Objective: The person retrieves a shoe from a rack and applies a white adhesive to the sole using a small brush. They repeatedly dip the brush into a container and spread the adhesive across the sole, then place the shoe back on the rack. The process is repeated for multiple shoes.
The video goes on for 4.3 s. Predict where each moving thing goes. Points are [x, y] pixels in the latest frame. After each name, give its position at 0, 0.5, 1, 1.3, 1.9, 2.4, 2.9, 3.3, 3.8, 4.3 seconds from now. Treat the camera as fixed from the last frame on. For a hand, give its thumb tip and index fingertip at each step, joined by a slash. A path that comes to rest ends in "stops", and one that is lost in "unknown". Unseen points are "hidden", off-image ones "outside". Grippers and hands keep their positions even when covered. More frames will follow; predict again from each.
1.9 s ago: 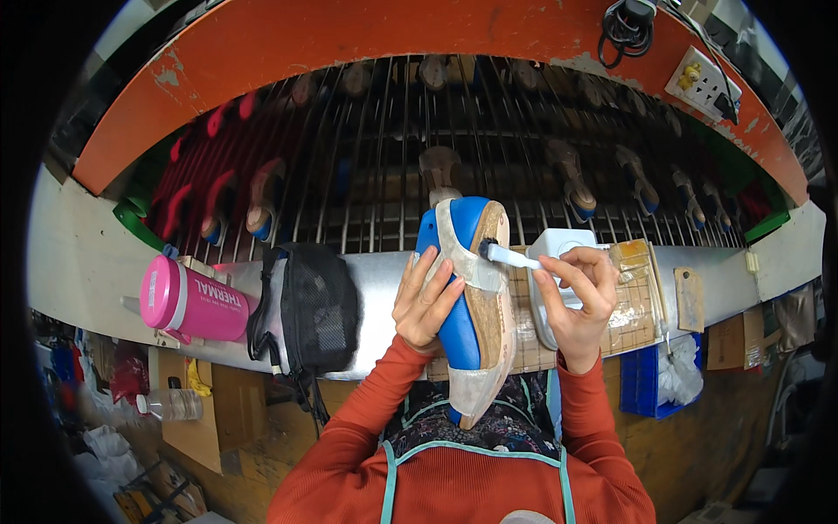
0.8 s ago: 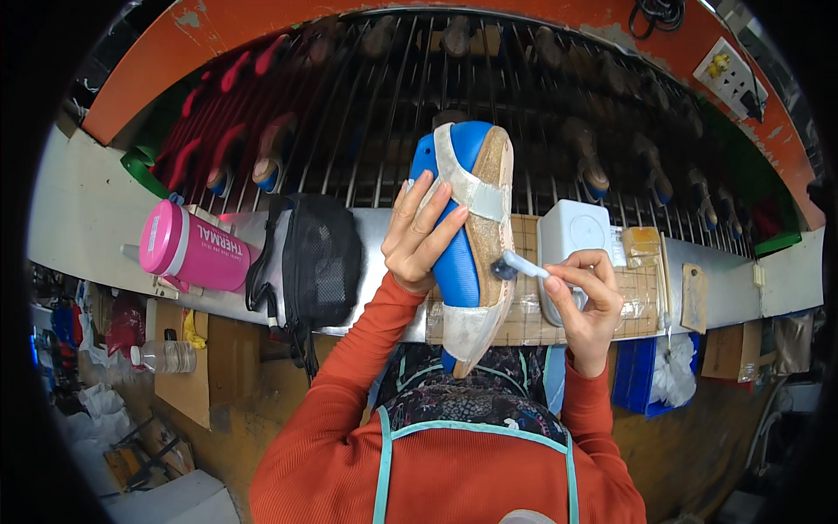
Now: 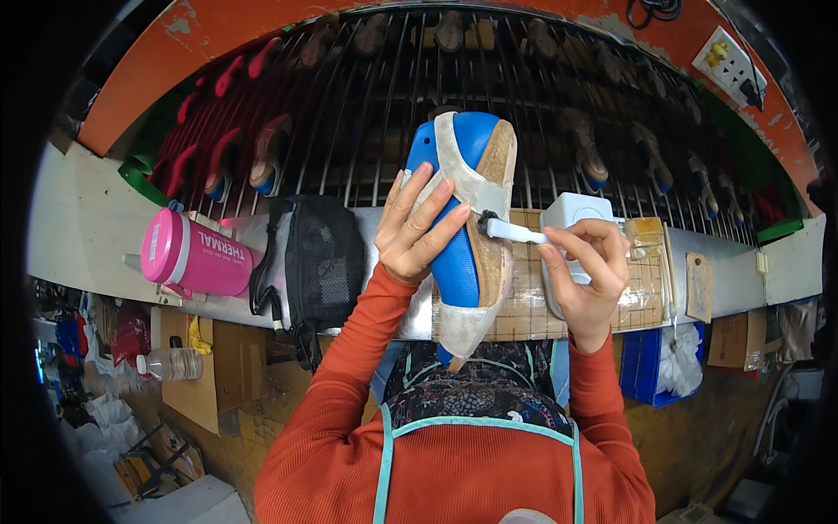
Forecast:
white-strapped cork sandal on blue last: [469, 236] [458, 227] [479, 217] [467, 211] [454, 212] [472, 196] [479, 243] [494, 257] [493, 251] [490, 242]
small white glue brush: [521, 234] [518, 264] [545, 229] [532, 276] [524, 236] [533, 261] [592, 306] [577, 315] [549, 306] [547, 293]
left hand: [461, 221]/[471, 207] [452, 205]/[451, 183] [474, 193]/[469, 168] [473, 194]/[449, 159] [455, 193]/[440, 164] [463, 175]/[452, 141] [481, 231]/[460, 190] [495, 244]/[485, 206] [484, 237]/[486, 200] [485, 234]/[481, 192]
right hand: [540, 248]/[550, 230] [528, 280]/[537, 265] [554, 252]/[560, 242] [542, 295]/[544, 284] [539, 258]/[547, 245] [539, 279]/[547, 265] [599, 318]/[603, 318] [582, 324]/[583, 322] [558, 318]/[564, 306] [551, 303]/[559, 287]

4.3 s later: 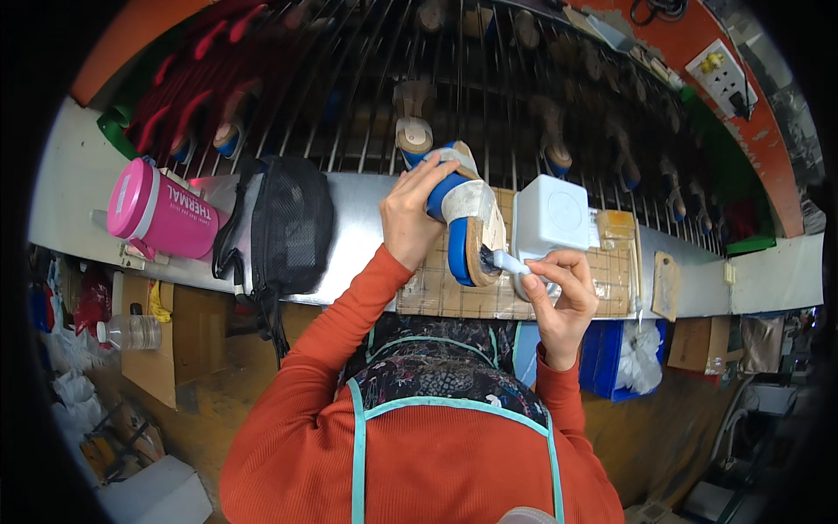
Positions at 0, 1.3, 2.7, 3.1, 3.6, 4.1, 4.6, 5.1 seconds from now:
white-strapped cork sandal on blue last: [461, 214] [480, 237] [447, 241] [486, 241] [467, 232] [478, 224] [487, 232] [470, 231]
small white glue brush: [516, 266] [524, 226] [547, 278] [526, 238] [516, 190] [524, 205] [528, 230] [523, 230]
left hand: [455, 206]/[456, 162] [466, 314]/[494, 273] [418, 192]/[454, 201] [462, 220]/[485, 220] [455, 215]/[468, 212] [462, 186]/[484, 205] [462, 182]/[499, 203] [433, 165]/[486, 173]
right hand: [520, 277]/[529, 260] [535, 230]/[538, 212] [558, 282]/[554, 284] [534, 251]/[543, 236] [531, 206]/[539, 190] [541, 215]/[550, 201] [542, 236]/[549, 219] [537, 248]/[544, 237]

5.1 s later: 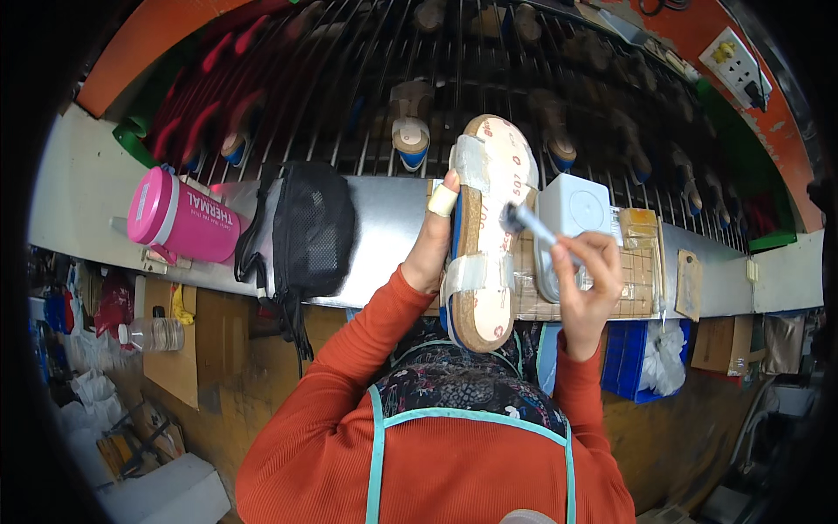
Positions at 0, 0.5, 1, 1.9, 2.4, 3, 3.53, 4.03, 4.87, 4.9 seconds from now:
white-strapped cork sandal on blue last: [484, 232] [474, 231] [472, 218] [460, 204] [440, 204] [443, 230] [448, 309] [457, 307] [334, 195] [320, 189]
small white glue brush: [538, 229] [511, 217] [507, 234] [503, 244] [487, 248] [474, 263] [420, 297] [462, 280] [393, 179] [394, 170]
left hand: [443, 167]/[500, 173] [443, 185]/[480, 196] [441, 169]/[477, 184] [428, 140]/[467, 153] [414, 153]/[438, 171] [436, 158]/[475, 177] [444, 257]/[489, 311] [452, 256]/[497, 311] [294, 158]/[357, 153] [282, 154]/[345, 148]
right hand: [553, 247]/[560, 236] [525, 240]/[537, 223] [522, 250]/[532, 233] [517, 257]/[522, 245] [506, 264]/[511, 249] [495, 263]/[493, 245] [445, 281]/[435, 264] [486, 269]/[480, 251] [425, 181]/[431, 171] [418, 183]/[422, 175]

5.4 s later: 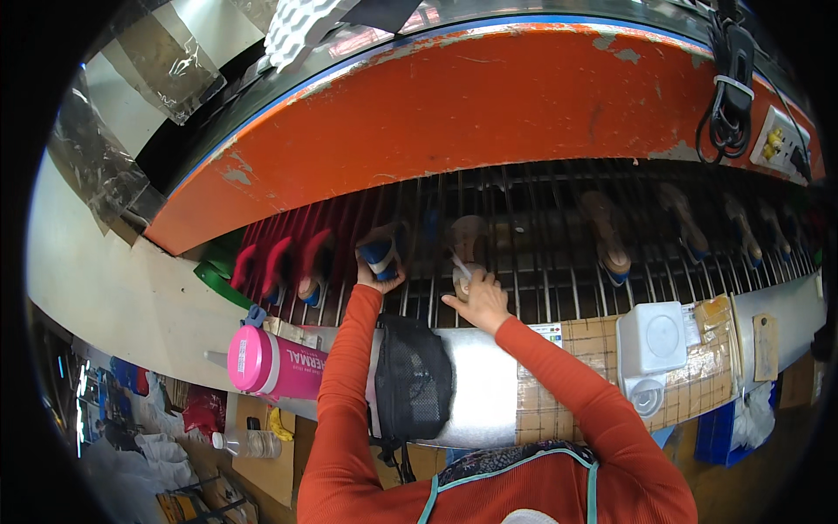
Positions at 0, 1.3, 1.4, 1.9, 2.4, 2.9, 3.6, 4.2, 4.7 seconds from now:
small white glue brush: [465, 271] [659, 399] [656, 397] [652, 409] [630, 393] [637, 352] [634, 378] [627, 389] [630, 377]
white-strapped cork sandal on blue last: [469, 255] [553, 406] [552, 407] [568, 413] [593, 408] [586, 410] [587, 404] [580, 398] [581, 395]
left hand: [359, 246]/[389, 246] [517, 355]/[555, 309] [512, 353]/[543, 309] [561, 392]/[542, 363] [585, 386]/[590, 378] [581, 388]/[586, 381] [580, 374]/[588, 365] stops
right hand: [446, 295]/[477, 277] [670, 409]/[673, 408] [667, 406]/[670, 405] [662, 410]/[655, 418] [639, 407]/[648, 395] [648, 367]/[660, 356] [658, 381]/[667, 367] [641, 402]/[650, 389] [646, 385]/[662, 377]

